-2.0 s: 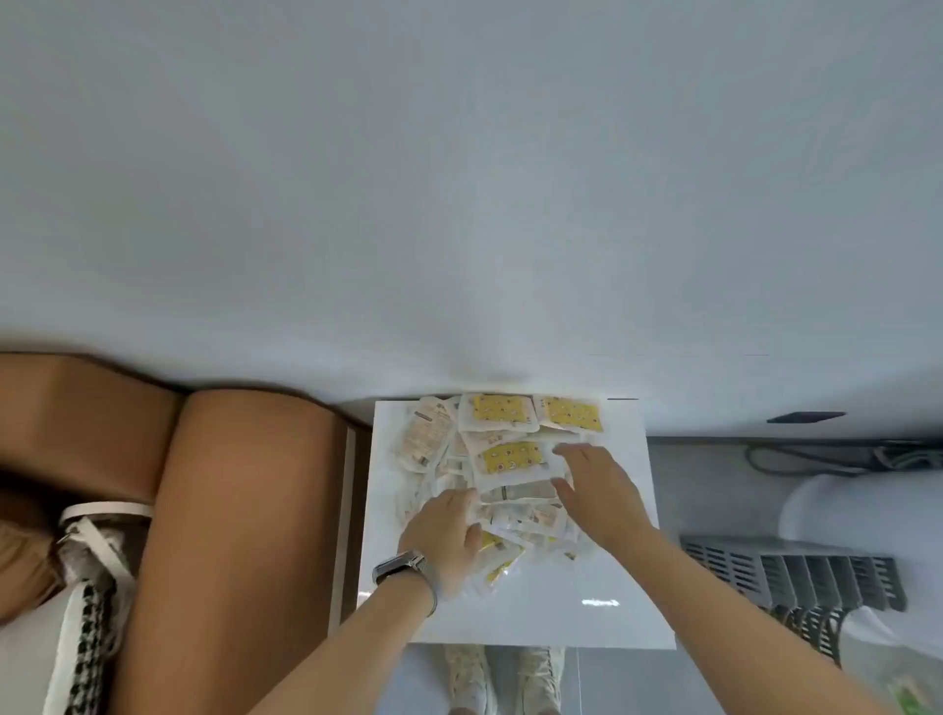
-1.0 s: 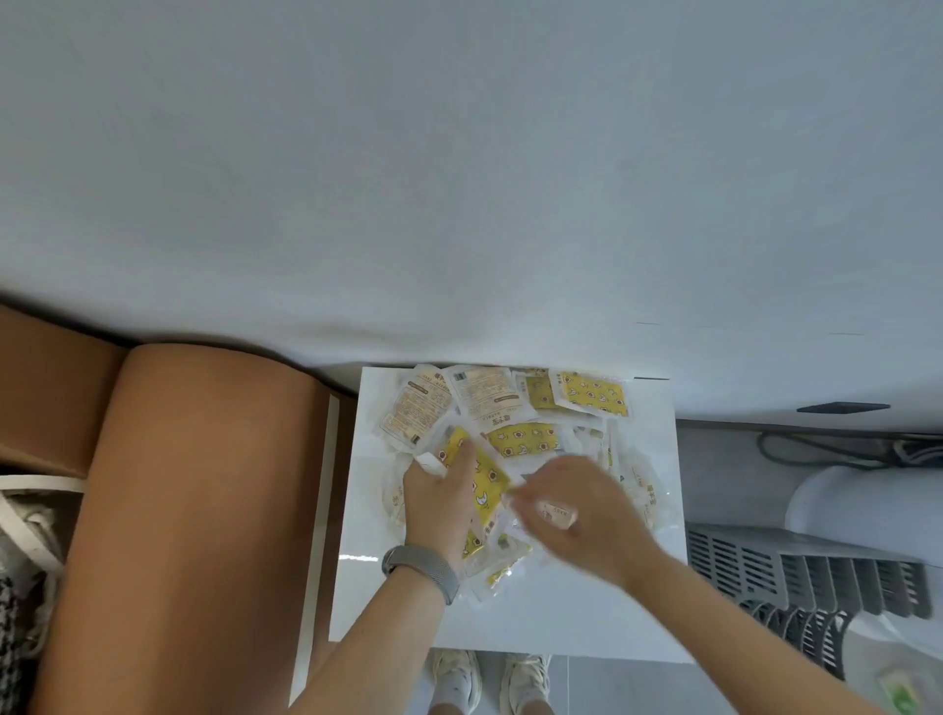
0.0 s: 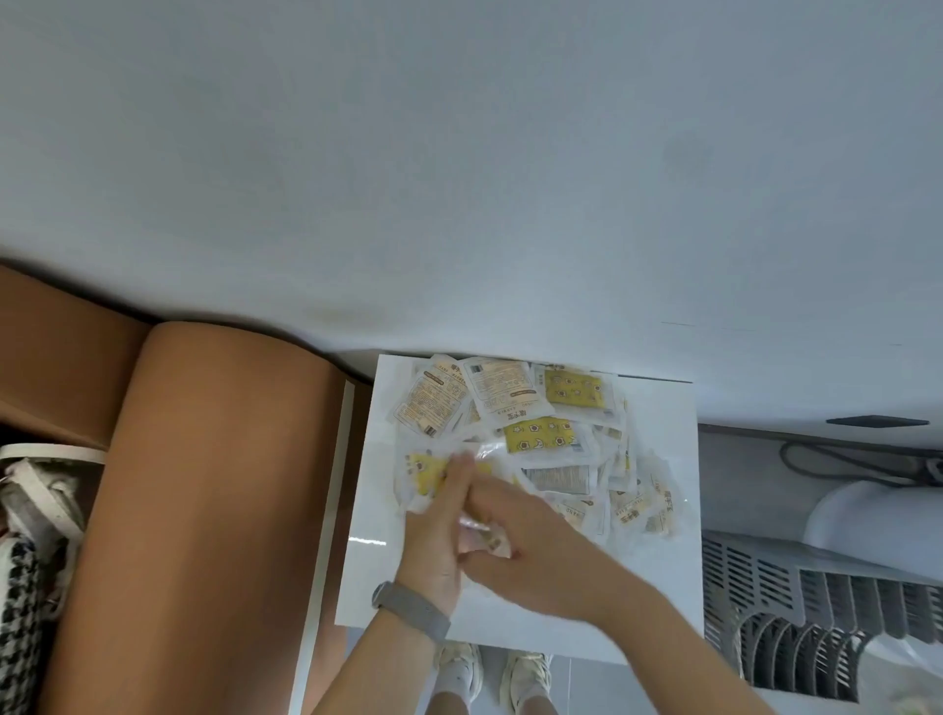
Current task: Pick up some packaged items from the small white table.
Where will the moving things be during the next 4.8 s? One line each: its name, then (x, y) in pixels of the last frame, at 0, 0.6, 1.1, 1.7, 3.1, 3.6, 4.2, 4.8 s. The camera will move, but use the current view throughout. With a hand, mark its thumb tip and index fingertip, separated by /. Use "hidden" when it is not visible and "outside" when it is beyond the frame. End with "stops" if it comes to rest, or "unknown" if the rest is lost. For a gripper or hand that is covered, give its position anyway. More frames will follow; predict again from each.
bunch of yellow patterned packets: (439, 478) (416, 472) (408, 476) (467, 496) (491, 522) (466, 580) outside hidden
bunch of yellow patterned packets: hidden hidden (488, 393) (492, 407) (567, 414) (509, 498) hidden hidden
left hand: (484, 450)/(484, 465) (417, 452)/(415, 444) (406, 458)/(406, 449) (465, 468)/(468, 453) (490, 494)/(495, 472) (466, 548)/(487, 526) outside unknown
right hand: (457, 542)/(418, 500) (467, 407)/(493, 381) (465, 435)/(507, 388) (501, 417)/(494, 417) (581, 419)/(587, 411) (517, 548)/(501, 434) unknown

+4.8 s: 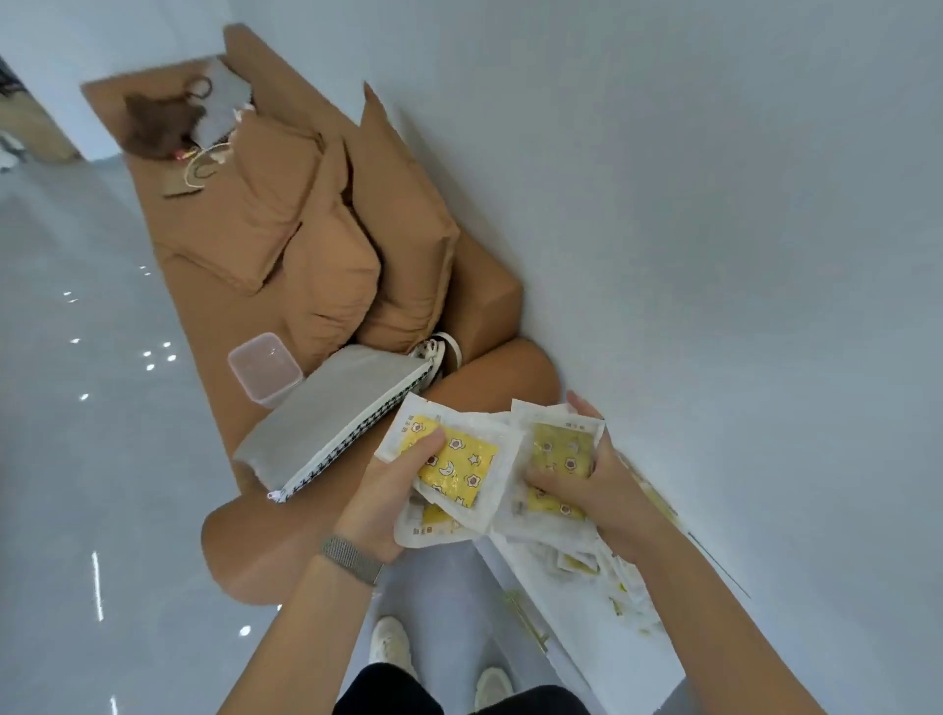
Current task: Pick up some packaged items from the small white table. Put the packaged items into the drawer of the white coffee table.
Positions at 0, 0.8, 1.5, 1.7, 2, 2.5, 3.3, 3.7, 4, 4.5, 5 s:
bunch of yellow patterned packets: (446, 466) outside outside outside outside outside outside outside outside outside outside
bunch of yellow patterned packets: (556, 469) outside outside outside outside outside outside outside outside outside outside
left hand: (452, 439)/(459, 435) outside outside outside outside outside outside outside outside unknown
right hand: (526, 474)/(547, 409) outside outside outside outside outside outside outside outside unknown

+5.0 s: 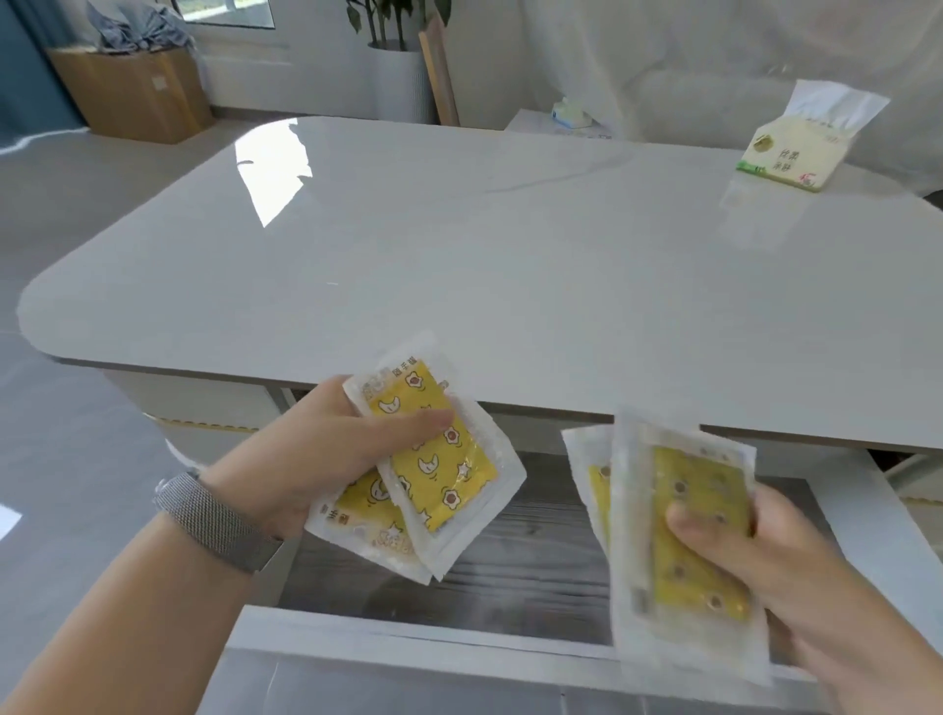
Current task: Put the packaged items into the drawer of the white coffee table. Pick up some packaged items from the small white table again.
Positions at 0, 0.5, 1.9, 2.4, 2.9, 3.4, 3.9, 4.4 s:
bunch of yellow patterned packets: (418, 457) (416, 489) (424, 562) (451, 576) (451, 576) (451, 576) hidden hidden
bunch of yellow patterned packets: (685, 538) (526, 569) (549, 554) (549, 554) (549, 554) (549, 554) hidden hidden
wide white drawer with handle: (553, 597) (553, 597) (553, 597) (553, 597) (553, 597) (607, 516) (585, 471) (589, 411)
left hand: (455, 420)/(461, 434) (456, 448)/(456, 461) (410, 487)/(405, 509) (488, 485)/(464, 507) (514, 670)/(584, 607) (459, 511)/(493, 445) (470, 502)/(473, 422) (446, 336)/(445, 294)
right hand: (683, 531)/(625, 483) (508, 546)/(525, 522) (430, 544)/(444, 491) unknown

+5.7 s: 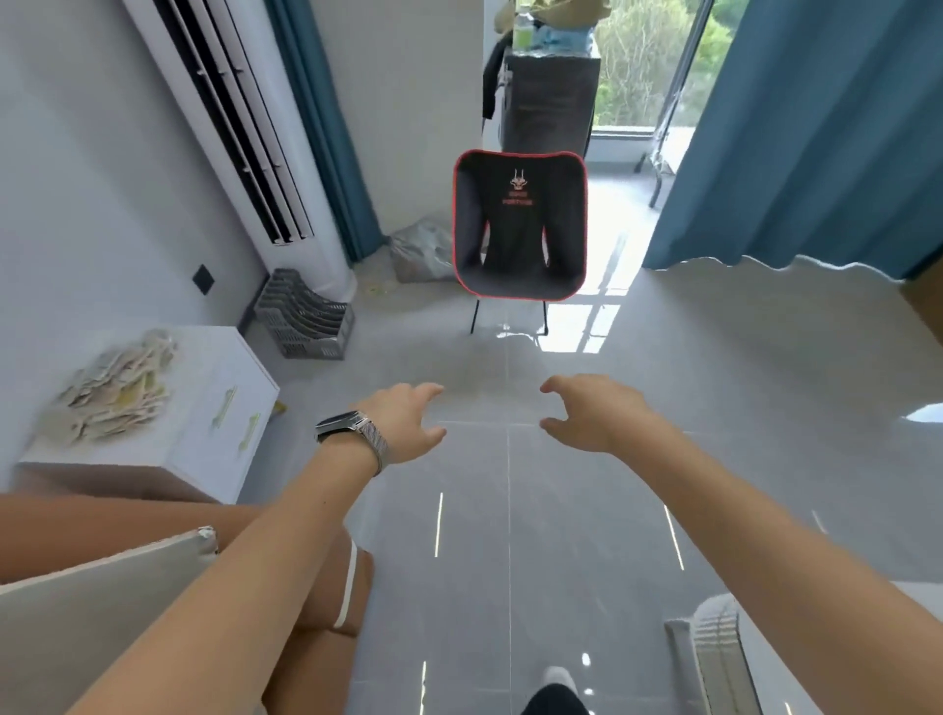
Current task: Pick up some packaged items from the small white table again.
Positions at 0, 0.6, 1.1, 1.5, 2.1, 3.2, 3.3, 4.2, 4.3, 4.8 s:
bunch of dark yellow packets: hidden hidden hidden hidden (108, 374) (80, 376) (83, 377) (77, 393) (77, 395) (70, 403)
left hand: (444, 425)/(440, 381) (302, 280)/(282, 260) (135, 284)/(114, 278) (75, 305)/(62, 303) (96, 376)/(87, 384) (61, 372)/(72, 381) (61, 373)/(77, 382) (56, 389)/(72, 402) (56, 390)/(72, 403) (54, 400)/(64, 408)
right hand: (540, 413)/(539, 379) (362, 247)/(350, 228) (201, 237)/(188, 234) (135, 257)/(122, 259) (113, 369)/(85, 364) (106, 373)/(95, 365) (107, 375)/(96, 368) (81, 393)/(80, 387) (84, 386)/(78, 383) (42, 381)/(64, 378)

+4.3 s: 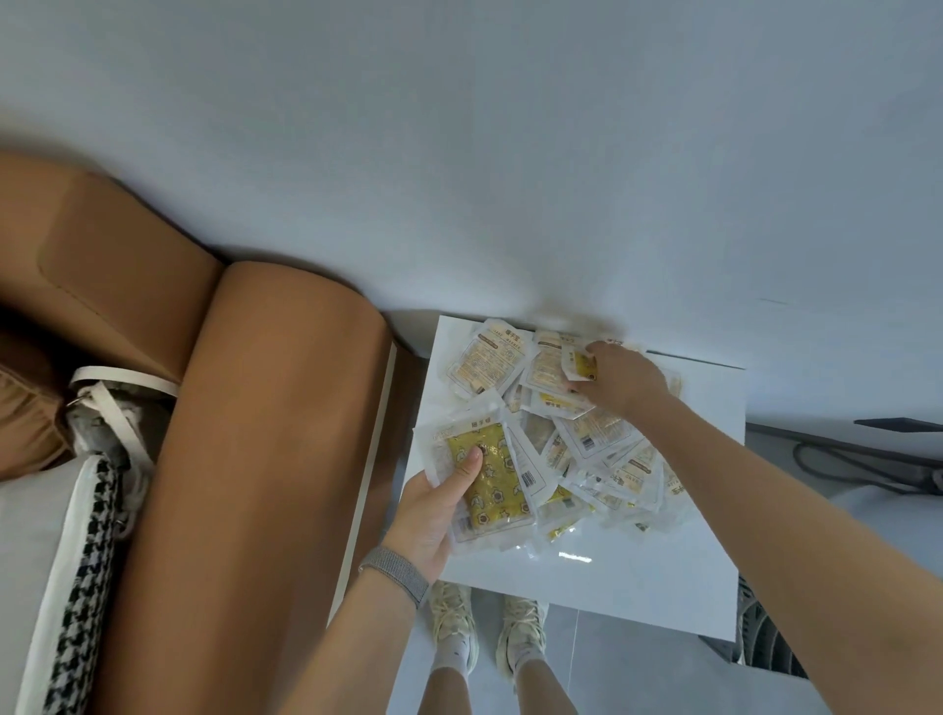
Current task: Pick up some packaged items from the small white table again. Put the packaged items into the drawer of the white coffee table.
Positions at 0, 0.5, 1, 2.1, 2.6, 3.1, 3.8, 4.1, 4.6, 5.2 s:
bunch of dark yellow packets: (486, 476) (466, 470) (425, 473) (399, 460) (367, 478) outside hidden hidden hidden hidden
bunch of white printed packets: (592, 363) (569, 386) (488, 378) (485, 368) (494, 445) outside hidden hidden hidden hidden
left hand: (484, 458)/(486, 444) (463, 456)/(468, 443) (422, 458)/(427, 446) (397, 445)/(406, 437) (369, 466)/(379, 454) outside unknown
right hand: (568, 383)/(585, 353) (550, 358)/(566, 380) (466, 367)/(497, 371) (469, 357)/(485, 356) (468, 430)/(490, 394) outside unknown

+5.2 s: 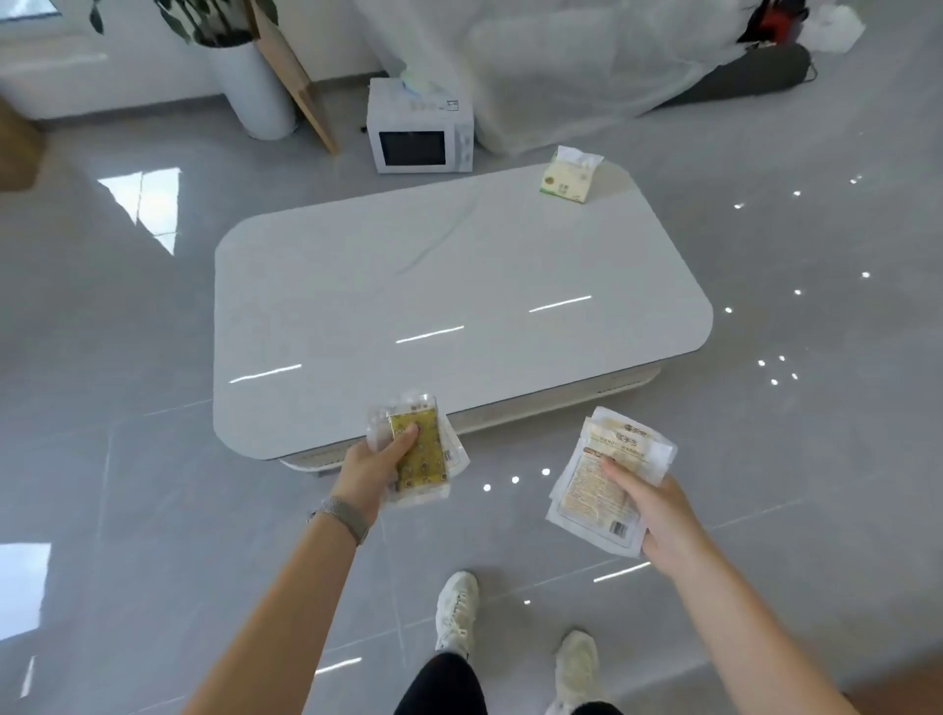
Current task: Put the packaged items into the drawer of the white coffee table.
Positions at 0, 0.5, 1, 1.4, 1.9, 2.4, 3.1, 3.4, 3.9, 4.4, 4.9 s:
bunch of dark yellow packets: (418, 450) (478, 460) (467, 449) (463, 456) (460, 459) (446, 463) (470, 460) (479, 450) (504, 421) (509, 453) hidden
bunch of white printed packets: (611, 481) (570, 443) (521, 447) (507, 452) (521, 502) (517, 447) (518, 492) (518, 492) (518, 492) (518, 492) hidden
wide white drawer with handle: (494, 413) (494, 413) (494, 413) (494, 412) (510, 453) (505, 462) (505, 462) (505, 462) (505, 462) (505, 461) (497, 424)
left hand: (418, 431)/(422, 440) (479, 449)/(480, 449) (467, 441)/(470, 439) (465, 447)/(468, 449) (459, 451)/(460, 446) (443, 454)/(447, 453) (469, 452)/(470, 446) (473, 448)/(449, 429) (469, 456)/(463, 452) (487, 479)/(475, 454) (461, 450)/(439, 432)
right hand: (598, 463)/(596, 455) (554, 430)/(552, 425) (503, 426)/(501, 421) (490, 435)/(489, 424) (509, 492)/(505, 484) (508, 424)/(508, 410) (497, 437)/(477, 416) (477, 443)/(466, 436) (504, 423)/(514, 418) (545, 475)/(555, 450) (529, 428)/(540, 401)

